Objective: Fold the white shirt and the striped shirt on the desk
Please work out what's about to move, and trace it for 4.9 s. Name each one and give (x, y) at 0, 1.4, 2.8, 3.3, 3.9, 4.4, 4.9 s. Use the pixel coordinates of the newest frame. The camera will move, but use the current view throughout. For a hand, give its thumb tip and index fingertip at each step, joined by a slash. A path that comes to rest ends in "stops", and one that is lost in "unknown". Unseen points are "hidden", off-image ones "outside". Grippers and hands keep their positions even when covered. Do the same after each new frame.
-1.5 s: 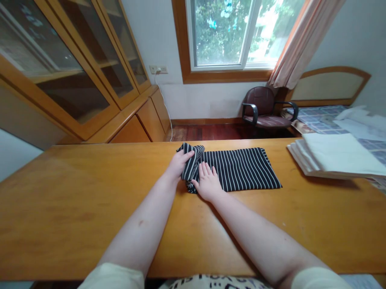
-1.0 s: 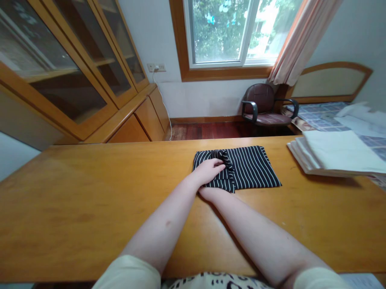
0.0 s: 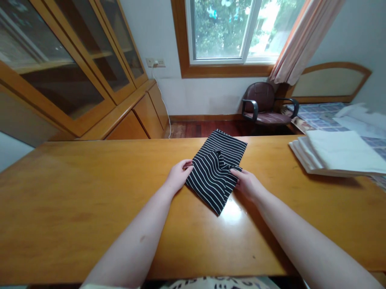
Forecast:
black and white striped shirt: (216, 170) (215, 170) (216, 169) (213, 169) (211, 174) stops
left hand: (193, 167)/(193, 161) (198, 172)/(198, 164) (196, 173)/(193, 160) (208, 189)/(213, 178) (204, 176)/(203, 163) (203, 176)/(196, 161) (178, 178)/(188, 162)
right hand: (230, 170)/(227, 170) (232, 161)/(233, 157) (227, 162)/(226, 162) (215, 177)/(208, 169) (221, 168)/(221, 156) (215, 175)/(216, 161) (222, 170)/(219, 159)

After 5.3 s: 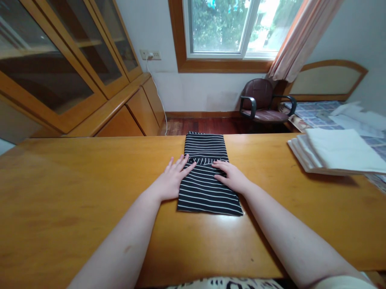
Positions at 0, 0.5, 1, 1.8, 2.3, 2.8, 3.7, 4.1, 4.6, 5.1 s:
black and white striped shirt: (207, 173) (206, 171) (200, 162) (209, 169) (206, 166) (205, 166) stops
left hand: (191, 188)/(196, 165) (190, 181)/(197, 179) (177, 161)/(180, 160) (189, 169)/(187, 153) (193, 175)/(191, 156) (189, 169)/(186, 155) (187, 166)/(181, 156) (184, 157)/(184, 156) (181, 157)/(182, 157) (198, 171)/(196, 157)
right hand: (215, 176)/(211, 166) (219, 176)/(210, 165) (217, 188)/(212, 172) (224, 159)/(222, 159) (220, 164)/(222, 149) (227, 159)/(230, 153) (225, 161)/(228, 150) (225, 160)/(229, 155) (225, 159)/(224, 153) (211, 178)/(207, 164)

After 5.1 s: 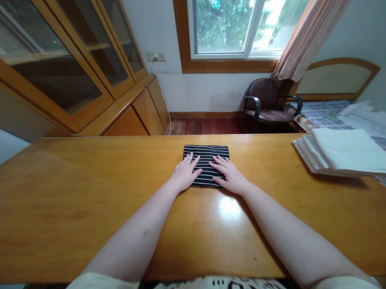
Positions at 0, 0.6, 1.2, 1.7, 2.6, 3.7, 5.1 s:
black and white striped shirt: (206, 165) (206, 184) (205, 188) (206, 187) (210, 176) (205, 179) (208, 190)
left hand: (202, 169)/(199, 156) (206, 177)/(204, 161) (197, 168)/(193, 155) (199, 171)/(199, 158) (201, 173)/(203, 160) (182, 163)/(175, 166) (186, 177)/(197, 155)
right hand: (215, 177)/(210, 163) (210, 180)/(206, 167) (210, 178)/(217, 162) (207, 182)/(214, 162) (204, 200)/(208, 169) (218, 170)/(219, 159) (223, 172)/(215, 170)

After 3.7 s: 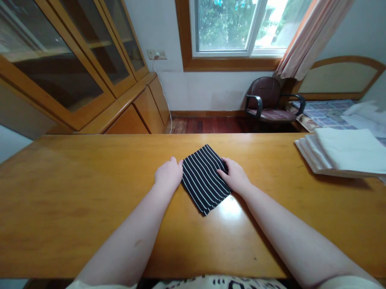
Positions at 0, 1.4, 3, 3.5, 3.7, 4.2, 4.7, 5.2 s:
black and white striped shirt: (206, 178) (208, 189) (363, 145) (358, 144) (356, 144) (352, 143) (343, 147) (345, 150)
left hand: (183, 162)/(176, 165) (186, 175)/(198, 154) (200, 161)/(192, 151) stops
right hand: (219, 169)/(220, 158) (224, 171)/(216, 169) (375, 124)/(373, 125) unknown

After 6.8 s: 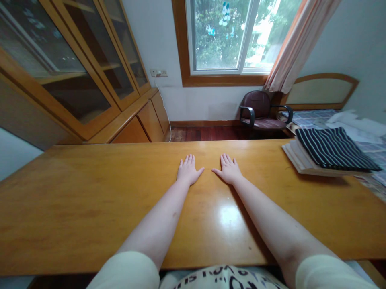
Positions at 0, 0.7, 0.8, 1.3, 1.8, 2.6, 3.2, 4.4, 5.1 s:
black and white striped shirt: (334, 149) (334, 149) (334, 149) (334, 149) (329, 140) (216, 186) (235, 200) (218, 207) (186, 194)

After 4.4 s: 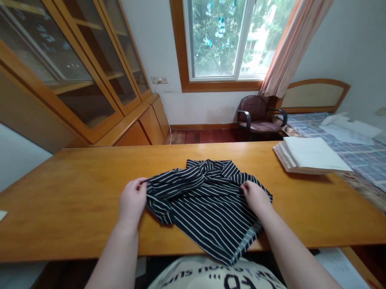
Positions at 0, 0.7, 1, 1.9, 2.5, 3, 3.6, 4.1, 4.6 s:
black and white striped shirt: (211, 201) (183, 190) (189, 188) (202, 198) (182, 193) (114, 180) (97, 192) stops
white shirt: (315, 153) (315, 153) (315, 153) (315, 153) (315, 153) (314, 148) (215, 185) (213, 181) (203, 180)
left hand: (145, 182)/(147, 181) (96, 196)/(98, 196) (177, 197)/(172, 184) unknown
right hand: (243, 186)/(241, 189) (264, 179)/(260, 177) (216, 185)/(215, 178) (275, 172)/(272, 168) (253, 173)/(255, 167) (306, 159)/(314, 165) (243, 187)/(244, 176) (232, 183)/(231, 192) (239, 191)/(238, 182)

